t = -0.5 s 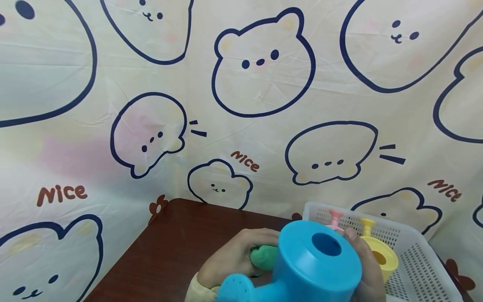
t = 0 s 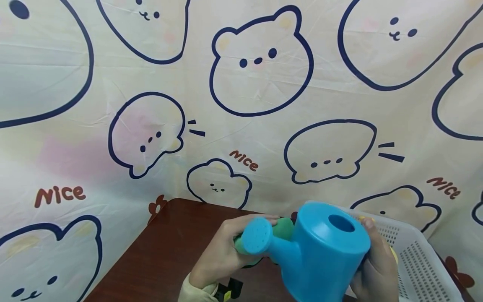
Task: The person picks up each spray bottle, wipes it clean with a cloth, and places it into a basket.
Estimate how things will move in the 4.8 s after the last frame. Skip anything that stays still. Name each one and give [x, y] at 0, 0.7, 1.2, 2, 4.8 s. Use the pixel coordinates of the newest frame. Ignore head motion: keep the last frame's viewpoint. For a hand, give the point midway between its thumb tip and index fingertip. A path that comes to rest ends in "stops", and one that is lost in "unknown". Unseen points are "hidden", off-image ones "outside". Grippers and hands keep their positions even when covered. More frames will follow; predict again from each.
blue watering can: [321, 249] [329, 225] [336, 212] [383, 211] [406, 265]
green cloth: [273, 239] [276, 243] [295, 252] [293, 243] [274, 267]
left hand: [268, 234] [287, 233] [299, 241] [292, 234] [272, 244]

